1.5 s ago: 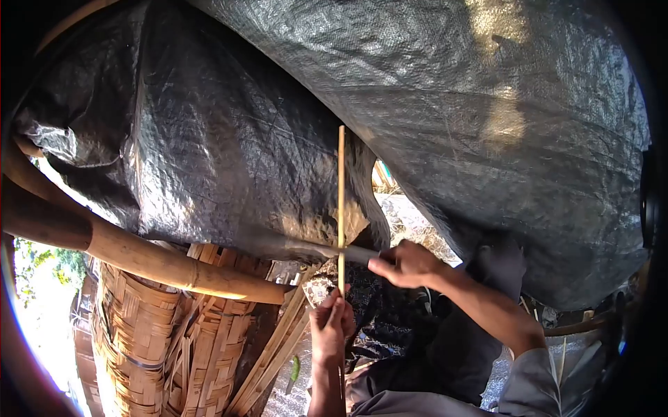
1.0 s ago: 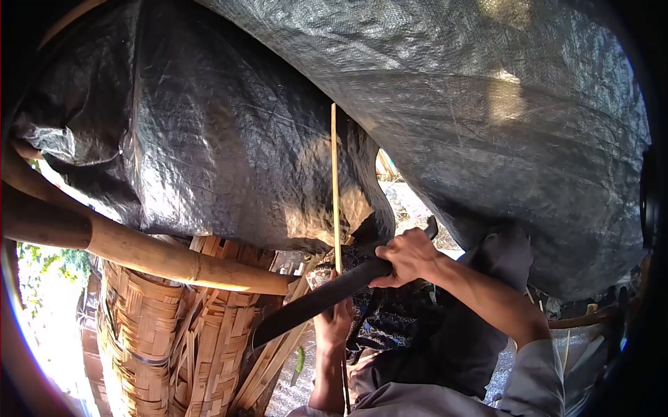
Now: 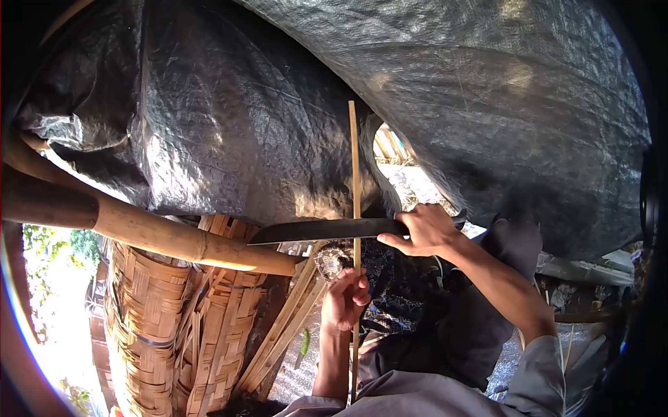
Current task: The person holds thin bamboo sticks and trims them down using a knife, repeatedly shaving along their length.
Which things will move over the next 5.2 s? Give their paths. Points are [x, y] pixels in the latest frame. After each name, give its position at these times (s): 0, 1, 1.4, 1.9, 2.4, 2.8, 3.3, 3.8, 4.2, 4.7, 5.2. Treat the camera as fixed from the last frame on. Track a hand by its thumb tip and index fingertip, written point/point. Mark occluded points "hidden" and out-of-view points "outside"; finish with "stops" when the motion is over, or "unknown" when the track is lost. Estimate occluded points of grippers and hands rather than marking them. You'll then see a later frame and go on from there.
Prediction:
thin bamboo stick: [357, 242] [365, 211] [322, 171] [316, 152] [329, 148] [315, 155] [314, 180] [331, 188] [348, 224] [363, 254] [351, 251]
long dark knife: [342, 228] [318, 267] [311, 266] [313, 256] [313, 248] [311, 209] [315, 213] [314, 243] [370, 106] [347, 252] [343, 230]
left hand: [348, 271]/[361, 271] [361, 262]/[371, 268] [317, 239]/[340, 227] [314, 225]/[328, 214] [323, 226]/[345, 237] [315, 219]/[329, 227] [310, 220]/[323, 234] [326, 234]/[334, 244] [344, 259]/[359, 267] [358, 273]/[369, 269] [353, 271]/[364, 275]
right hand: [383, 241]/[403, 225] [366, 270]/[385, 237] [348, 259]/[370, 215] [358, 244]/[373, 202] [368, 232]/[384, 198] [364, 206]/[391, 185] [355, 199]/[390, 190] [360, 242]/[386, 215] [399, 121]/[428, 133] [380, 247]/[397, 225] [377, 241]/[396, 233]

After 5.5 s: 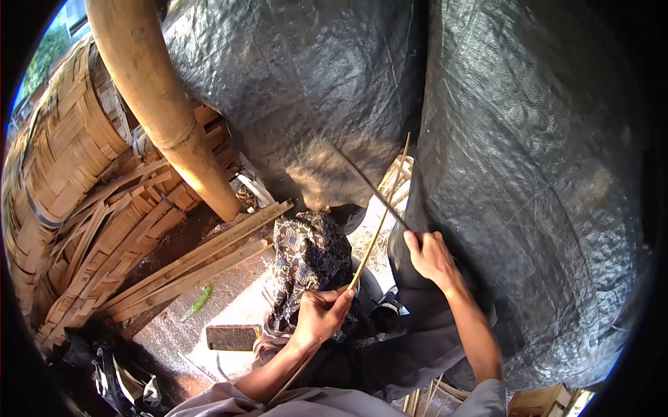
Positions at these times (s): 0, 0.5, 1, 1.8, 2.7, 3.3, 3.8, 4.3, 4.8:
thin bamboo stick: [361, 269] [349, 272] [333, 279] [317, 278] [308, 295] [308, 283] [309, 274] [312, 257] [289, 241]
long dark knife: [378, 195] [345, 265] [332, 275] [286, 284] [310, 238] [305, 268] [358, 227] [370, 232] [389, 246]
left hand: [351, 290]/[356, 296] [339, 296]/[339, 293] [322, 294]/[326, 304] [309, 297]/[308, 297] [297, 313]/[297, 315] [295, 312]/[294, 315] [291, 307]/[288, 312] [305, 288]/[294, 280] [283, 307]/[259, 297]
right hand: [400, 241]/[411, 246] [379, 282]/[396, 281] [360, 298]/[380, 295] [316, 301]/[334, 295] [335, 274]/[340, 284] [334, 278]/[350, 283] [374, 257]/[370, 284] [379, 274]/[372, 303] [393, 281]/[379, 306]

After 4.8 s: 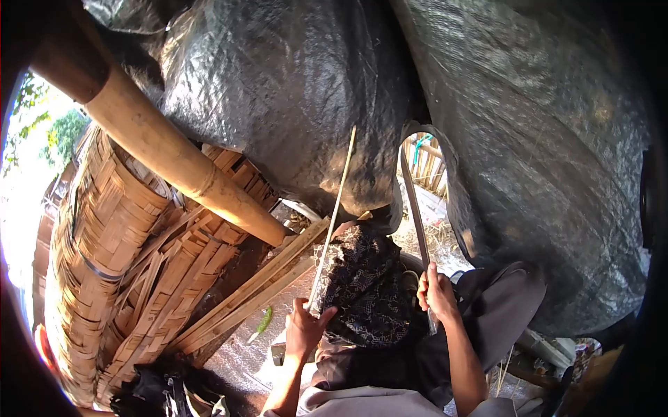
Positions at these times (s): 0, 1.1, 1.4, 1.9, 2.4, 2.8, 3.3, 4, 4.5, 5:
thin bamboo stick: [326, 247] [376, 269] [373, 280] [375, 272] [367, 256] [375, 262] [369, 286] [366, 278] [366, 289] [350, 308]
long dark knife: [420, 229] [374, 275] [392, 270] [417, 259] [415, 282] [415, 268] [397, 276] [355, 288] [378, 257] [353, 294]
left hand: [331, 309]/[309, 304] [368, 287]/[373, 297] [372, 298]/[373, 297] [367, 288]/[360, 277] [359, 276]/[358, 273] [368, 283]/[367, 281] [360, 304]/[362, 298] [354, 300]/[358, 308] [346, 319]/[355, 325] [344, 318]/[348, 316]
right hand: [431, 263]/[424, 291] [383, 329]/[398, 321] [393, 326]/[406, 323] [407, 311]/[417, 317] [402, 319]/[406, 329] [408, 315]/[414, 322] [388, 323]/[393, 333] [375, 335]/[376, 343] [394, 321]/[399, 321] [365, 337]/[382, 332]

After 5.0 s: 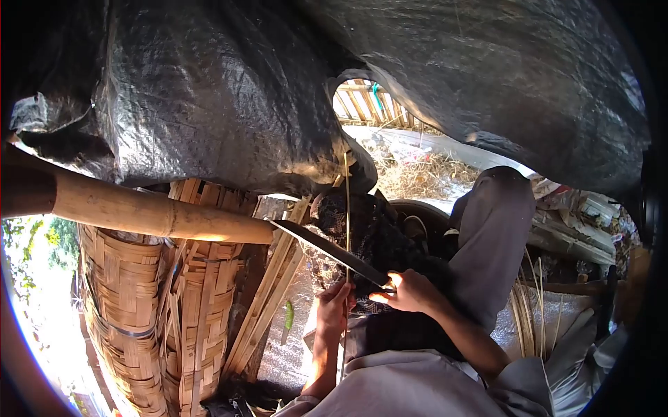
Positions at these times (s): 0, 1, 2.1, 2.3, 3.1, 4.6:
thin bamboo stick: [348, 271] [338, 237] [356, 247] [353, 269] [354, 237] [349, 282]
long dark knife: [342, 256] [332, 252] [333, 247] [335, 245] [337, 234] [333, 235]
left hand: [345, 283]/[350, 280] [337, 279]/[342, 284] [352, 298]/[352, 305] [352, 275]/[355, 290] [354, 250]/[361, 255] [346, 324]/[350, 323]
right hand: [373, 296]/[391, 284] [368, 287]/[381, 281] [369, 275]/[379, 276] [369, 273]/[379, 276] [372, 267]/[378, 273] [368, 264]/[378, 270]

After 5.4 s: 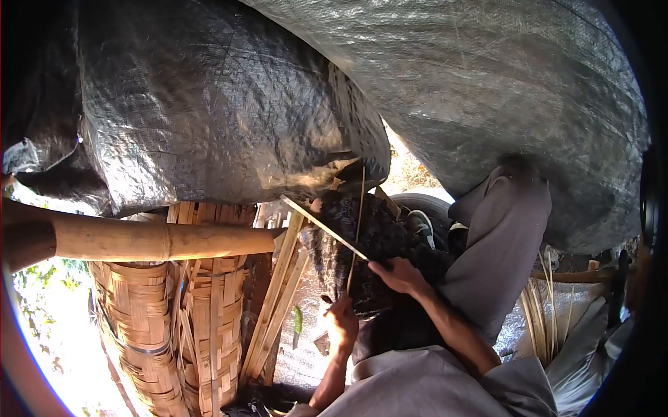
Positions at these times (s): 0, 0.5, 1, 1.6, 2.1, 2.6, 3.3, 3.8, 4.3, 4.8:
thin bamboo stick: [351, 271] [355, 276] [346, 262] [346, 263] [346, 283] [339, 235] [341, 237] [344, 259] [340, 271] [337, 236]
long dark knife: [336, 237] [336, 240] [321, 259] [316, 270] [327, 238] [360, 222] [329, 253] [353, 212] [361, 161] [328, 240]
left hand: [347, 300]/[348, 295] [357, 295]/[358, 306] [346, 271]/[345, 286] [347, 283]/[349, 288] [345, 307]/[349, 316] [343, 261]/[346, 266] [342, 266]/[346, 270] [343, 286]/[348, 294] [339, 294]/[342, 294] [340, 257]/[349, 257]
right hand: [370, 268]/[384, 272] [370, 270]/[382, 274] [365, 285]/[375, 289] [354, 284]/[375, 282] [362, 267]/[379, 274] [369, 271]/[382, 282] [367, 274]/[386, 268] [380, 237]/[404, 255] [401, 187]/[427, 181] [379, 238]/[391, 212]

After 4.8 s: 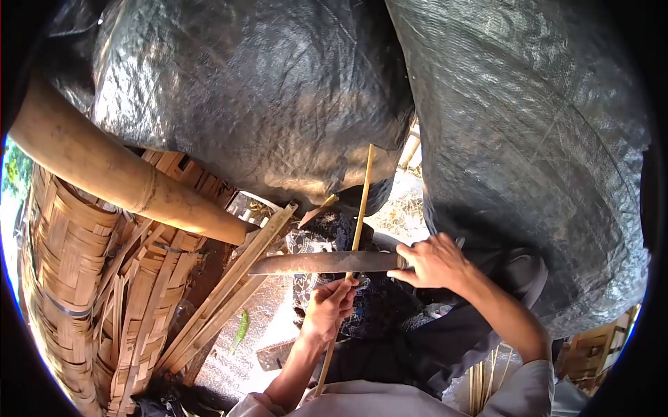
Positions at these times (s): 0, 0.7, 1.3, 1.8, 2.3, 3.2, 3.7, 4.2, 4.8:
thin bamboo stick: [352, 261] [377, 255] [370, 249] [367, 249] [360, 238] [360, 267] [347, 275] [348, 277] [351, 271]
long dark knife: [339, 262] [345, 271] [351, 256] [338, 269] [352, 245] [359, 225] [348, 261] [355, 257] [425, 154]
left hand: [349, 282]/[357, 285] [368, 275]/[373, 281] [365, 280]/[372, 283] [362, 276]/[364, 295] [357, 274]/[363, 282] [358, 301]/[370, 301] [341, 321]/[352, 317] [335, 324]/[341, 319] [328, 340]/[334, 331]
right hand: [394, 275]/[409, 254] [396, 278]/[406, 260] [395, 268]/[414, 256] [389, 278]/[407, 257] [397, 270]/[416, 252] [411, 256]/[423, 249] [402, 270]/[422, 261] [409, 264]/[429, 254] [448, 193]/[455, 210]

